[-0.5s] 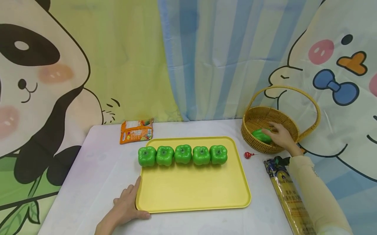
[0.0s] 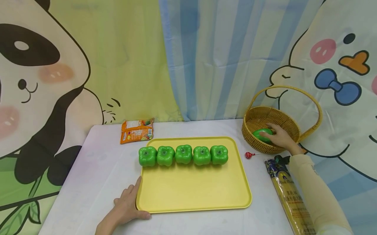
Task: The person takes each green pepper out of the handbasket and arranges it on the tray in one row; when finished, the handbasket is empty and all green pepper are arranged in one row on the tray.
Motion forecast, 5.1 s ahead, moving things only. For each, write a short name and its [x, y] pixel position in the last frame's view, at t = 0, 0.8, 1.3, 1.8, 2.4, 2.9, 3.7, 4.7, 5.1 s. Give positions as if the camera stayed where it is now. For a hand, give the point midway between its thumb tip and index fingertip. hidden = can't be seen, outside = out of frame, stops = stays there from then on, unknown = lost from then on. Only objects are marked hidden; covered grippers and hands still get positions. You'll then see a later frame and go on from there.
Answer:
green bell pepper: [263, 135] [263, 134] [265, 133] [269, 130] [265, 127] [260, 129] [249, 136] [247, 142] [244, 144]
right hand: [263, 128] [261, 131] [263, 129] [268, 127] [264, 124] [258, 125] [249, 135] [243, 141] [240, 144]

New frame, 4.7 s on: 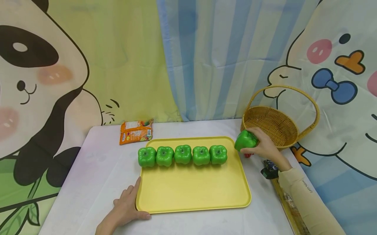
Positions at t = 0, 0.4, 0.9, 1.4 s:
green bell pepper: [246, 141] [243, 143] [238, 151] [236, 155]
right hand: [242, 141] [239, 144] [236, 150] [233, 154]

